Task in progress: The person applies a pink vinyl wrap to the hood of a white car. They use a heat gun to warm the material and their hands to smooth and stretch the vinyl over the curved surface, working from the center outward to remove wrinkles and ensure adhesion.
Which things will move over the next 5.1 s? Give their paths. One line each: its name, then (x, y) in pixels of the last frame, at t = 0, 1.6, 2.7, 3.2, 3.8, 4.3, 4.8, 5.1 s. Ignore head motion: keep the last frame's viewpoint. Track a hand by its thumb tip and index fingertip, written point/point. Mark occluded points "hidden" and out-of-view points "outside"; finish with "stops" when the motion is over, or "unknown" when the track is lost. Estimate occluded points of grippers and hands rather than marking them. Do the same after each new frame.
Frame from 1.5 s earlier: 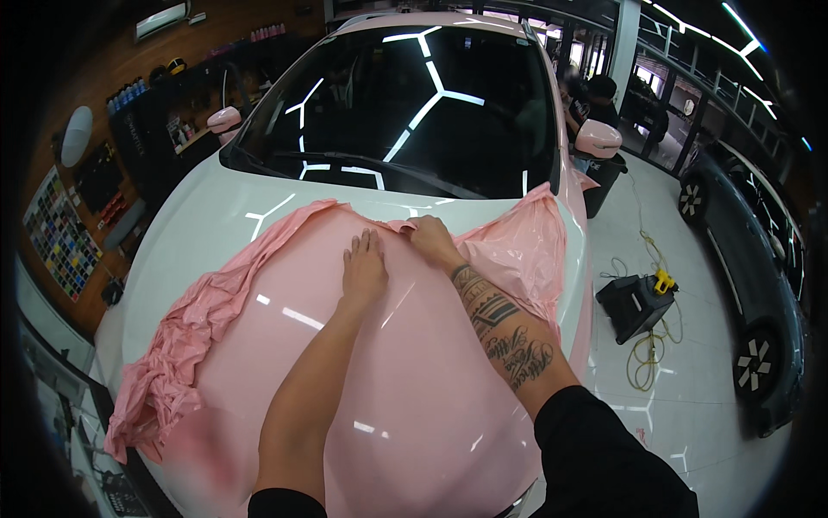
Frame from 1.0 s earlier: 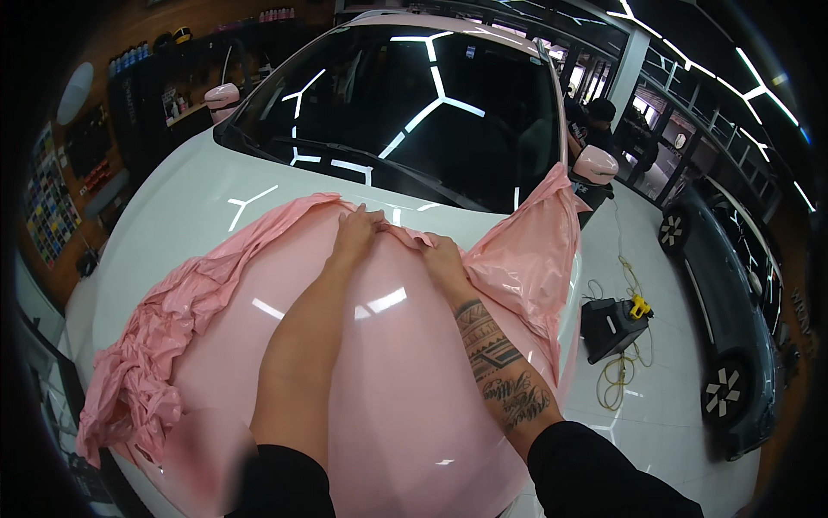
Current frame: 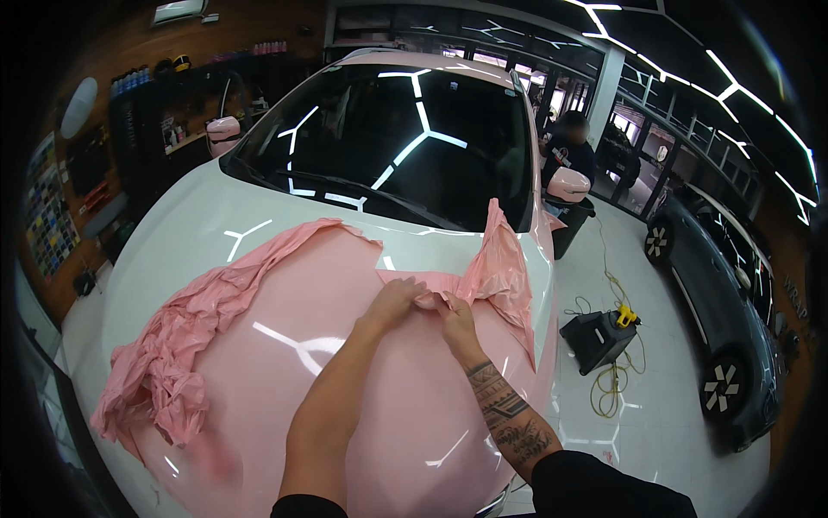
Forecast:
teal heat gun: hidden (576, 408) (581, 492) (613, 427) (439, 269) (522, 285) (420, 317) (512, 317)
pink vinyl wrap sheet: (481, 278) (398, 296) (458, 267) (457, 308) stops
left hand: (410, 295)/(419, 286) (364, 386)/(359, 397) (392, 179)/(387, 173) (418, 237)/(409, 161) outside outside unknown
right hand: (431, 295)/(421, 300) (533, 441)/(542, 426) (575, 502)/(575, 500) (612, 465)/(592, 447) (452, 291)/(425, 320) (522, 310)/(505, 336) (458, 340)/(427, 373) (529, 346)/(504, 368)

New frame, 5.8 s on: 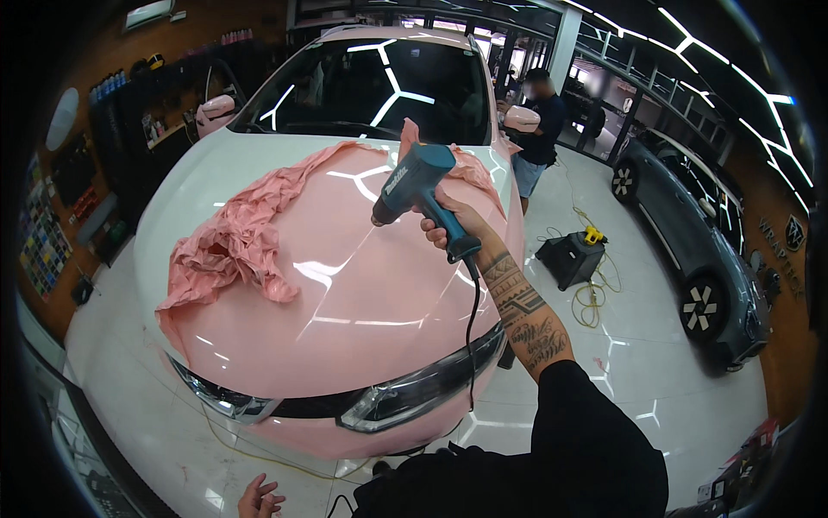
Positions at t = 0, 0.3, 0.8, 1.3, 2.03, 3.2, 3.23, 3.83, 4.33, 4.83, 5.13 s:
teal heat gun: (420, 185) (467, 201) (488, 230) (464, 270) (463, 193) (248, 212) (246, 213) (260, 203) stops
pink vinyl wrap sheet: (466, 168) (466, 168) (466, 168) (466, 168) (466, 168) (466, 168) (466, 168) (477, 147) (460, 168) (457, 169) (449, 170)
left hand: (269, 496)/(262, 475) (259, 488)/(253, 470) (254, 466)/(251, 445) (281, 442)/(274, 424) (504, 298)/(482, 279) (239, 248)/(224, 257) (240, 249)/(224, 261) (415, 168)/(421, 151) (422, 192)/(431, 184) (450, 210)/(451, 206) (451, 215)/(453, 205)
right hand: (443, 186)/(421, 212) (478, 204)/(466, 229) (502, 242)/(473, 261) (502, 284)/(467, 297) (521, 207)/(473, 200) (295, 213)/(297, 221) (311, 208)/(312, 216) (445, 149)/(445, 146) (488, 191)/(492, 168) (474, 176)/(504, 136) (467, 186)/(458, 166)

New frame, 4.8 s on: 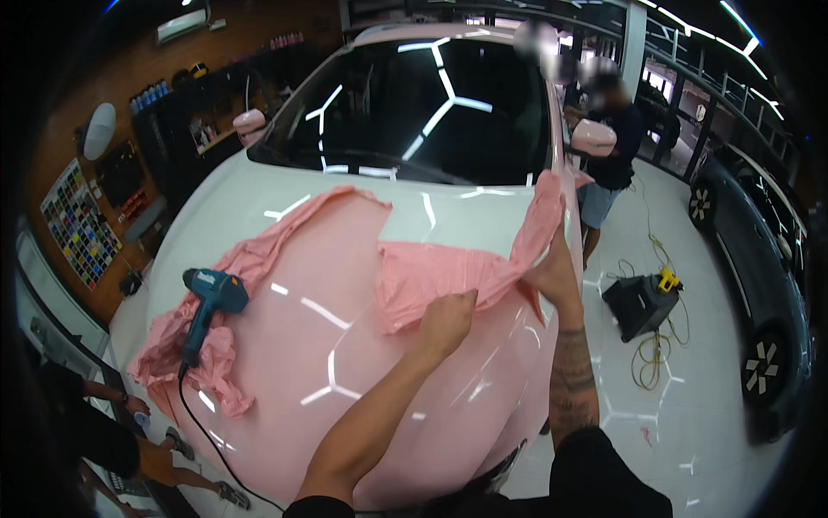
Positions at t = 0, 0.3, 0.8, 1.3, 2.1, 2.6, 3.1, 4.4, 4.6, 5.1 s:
pink vinyl wrap sheet: (459, 275) (443, 278) (442, 312) (452, 335) (477, 355) (464, 352) (449, 327) (447, 352) (463, 363) (463, 415)
left hand: (464, 312)/(469, 301) (459, 325)/(467, 307) (426, 356)/(441, 338) (418, 387)/(433, 373) (383, 286)/(369, 266) (399, 250)/(401, 263) (401, 275)/(406, 284) (424, 367)/(435, 374) (427, 381)/(437, 387) (413, 385)/(430, 379)
right hand: (500, 271)/(560, 197) (488, 286)/(480, 247) (477, 341)/(474, 339) (469, 378)/(479, 383) (471, 435)/(470, 416) (481, 444)/(490, 410) (456, 347)/(462, 295) (456, 412)/(454, 412) (459, 431)/(457, 431) (482, 460)/(502, 412)

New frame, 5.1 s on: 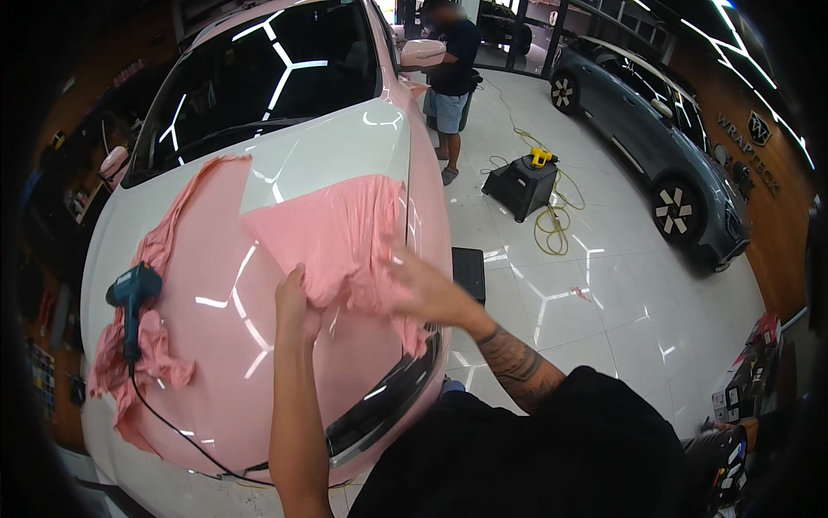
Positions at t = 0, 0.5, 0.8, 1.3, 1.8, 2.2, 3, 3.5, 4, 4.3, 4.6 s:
pink vinyl wrap sheet: (339, 243) (371, 211) (351, 226) (344, 240) (336, 241) (332, 252) (327, 281) (329, 297) (328, 319) (328, 325) (330, 328)
left hand: (304, 261)/(319, 256) (324, 248)/(327, 243) (306, 252)/(310, 253) (291, 254)/(298, 247) (308, 258)/(323, 258) (300, 290)/(315, 283) (282, 308)/(289, 322) (278, 337)/(285, 345) (274, 370)/(286, 370) (272, 382)/(285, 376) (266, 386)/(271, 389)
right hand: (384, 293)/(382, 247) (404, 228)/(391, 212) (374, 214)/(374, 207) (386, 207)/(384, 203) (378, 231)/(359, 230) (387, 245)/(368, 247) (385, 286)/(367, 287) (387, 315)/(371, 314) (393, 349)/(379, 348) (394, 362)/(383, 359) (401, 374)/(399, 363)

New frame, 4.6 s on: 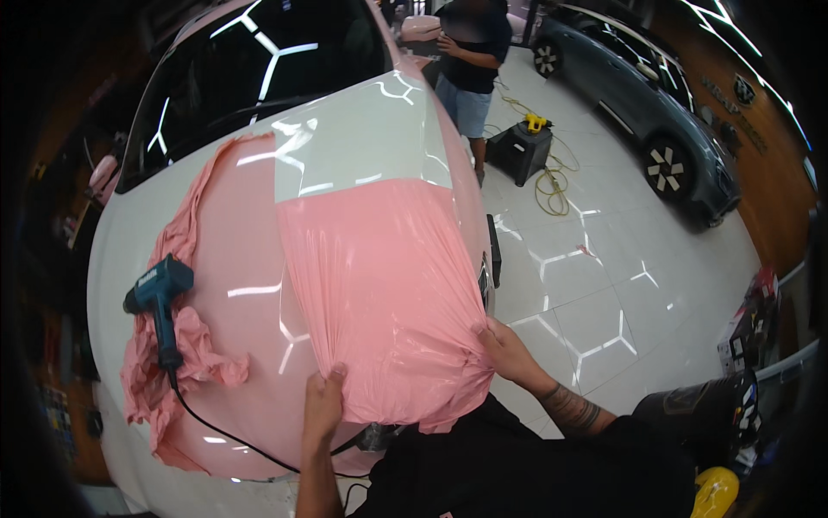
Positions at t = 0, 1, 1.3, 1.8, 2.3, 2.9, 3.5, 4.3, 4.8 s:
pink vinyl wrap sheet: (388, 298) (401, 236) (396, 255) (403, 260) (410, 274) (403, 284) (405, 283) (377, 328) (353, 386)
left hand: (338, 368)/(340, 371) (303, 267)/(313, 272) (293, 276)/(272, 255) (298, 286)/(275, 262) (288, 285)/(272, 261) (281, 294)/(264, 268) (350, 422)/(328, 390) (333, 405)/(310, 384) (336, 405)/(313, 381)
right hand: (478, 329)/(469, 319) (296, 196)/(307, 193) (321, 200)/(332, 189) (303, 197)/(308, 196) (330, 210)/(326, 221) (432, 251)/(468, 223) (443, 266)/(445, 272) (412, 313)/(395, 314) (405, 366)/(387, 360)

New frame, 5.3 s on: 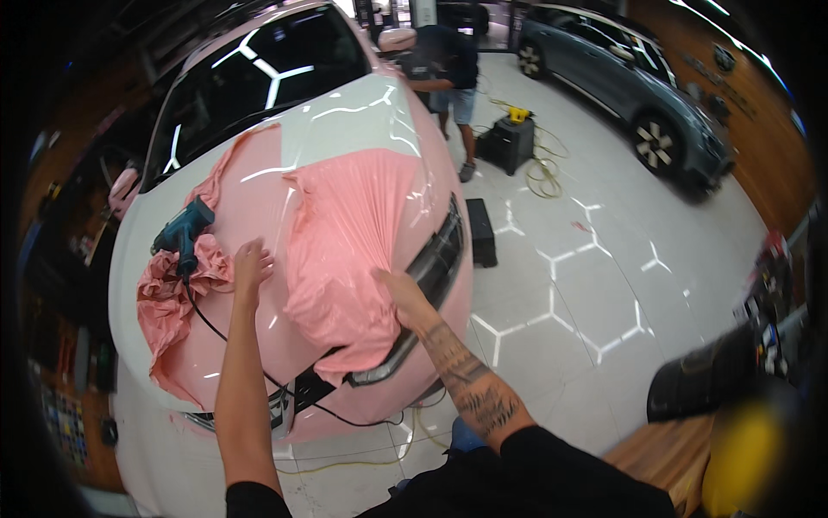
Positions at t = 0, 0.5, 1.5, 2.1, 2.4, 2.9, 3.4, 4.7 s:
pink vinyl wrap sheet: (347, 249) (352, 224) (349, 205) (372, 194) (347, 212) (350, 206) (364, 222) (354, 216)
left hand: (262, 243)/(261, 247) (310, 207)/(306, 222) (334, 197)/(342, 199) (366, 216)/(371, 214) (340, 225)/(347, 230) (340, 221)/(341, 230) (370, 271)/(363, 242) (294, 196)/(301, 203)
right hand: (370, 271)/(364, 272) (401, 276)/(392, 266) (374, 279)/(372, 235) (380, 277)/(380, 243) (362, 273)/(354, 242) (395, 166)/(391, 182) (401, 160)/(404, 173) (408, 216)/(389, 220)

